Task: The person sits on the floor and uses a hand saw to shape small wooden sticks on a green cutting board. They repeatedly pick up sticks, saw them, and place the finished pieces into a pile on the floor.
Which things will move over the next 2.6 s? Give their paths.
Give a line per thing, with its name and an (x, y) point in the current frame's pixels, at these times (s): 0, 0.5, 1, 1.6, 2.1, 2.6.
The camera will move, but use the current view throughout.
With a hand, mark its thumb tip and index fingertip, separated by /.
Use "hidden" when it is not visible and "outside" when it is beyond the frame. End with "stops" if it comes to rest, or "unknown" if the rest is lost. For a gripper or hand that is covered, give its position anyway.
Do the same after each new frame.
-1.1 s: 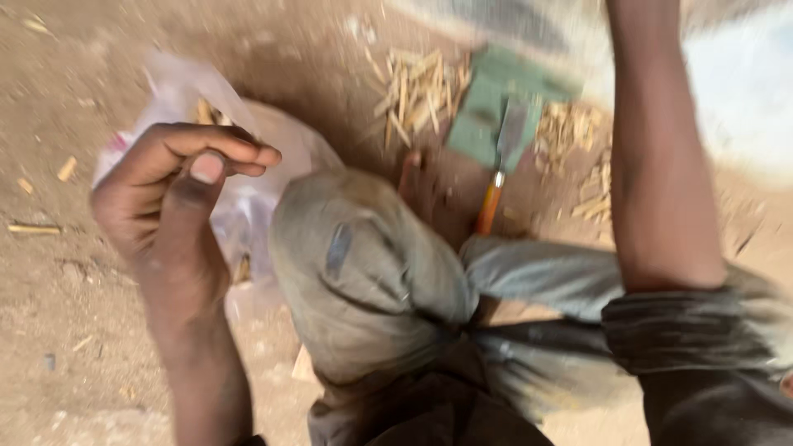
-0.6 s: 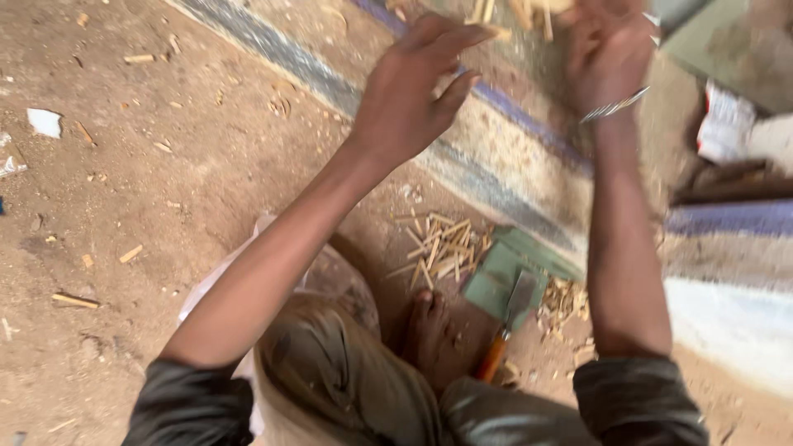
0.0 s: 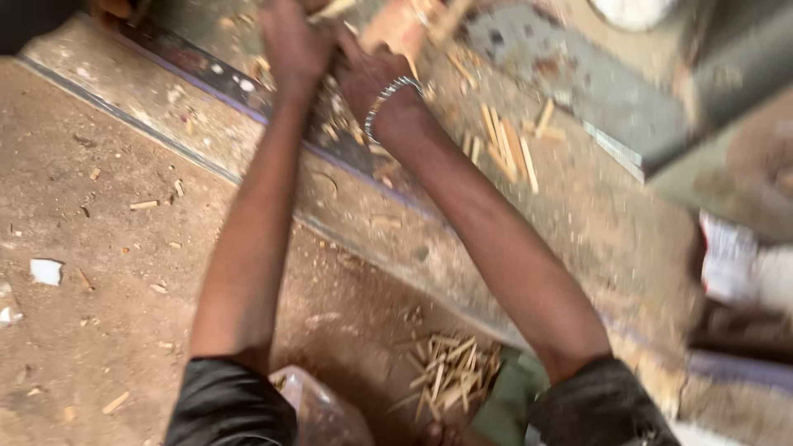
small pale wooden stick: (330, 10) outside outside hidden hidden hidden
left hand: (319, 26)/(315, 2) outside (388, 8)/(388, 1) (390, 10)/(395, 1) (396, 4)/outside outside
right hand: (369, 91)/(347, 68) (369, 71)/(360, 59) (370, 82)/(355, 59) (374, 60)/(363, 39) (363, 63)/(352, 43) (358, 57)/(343, 34)

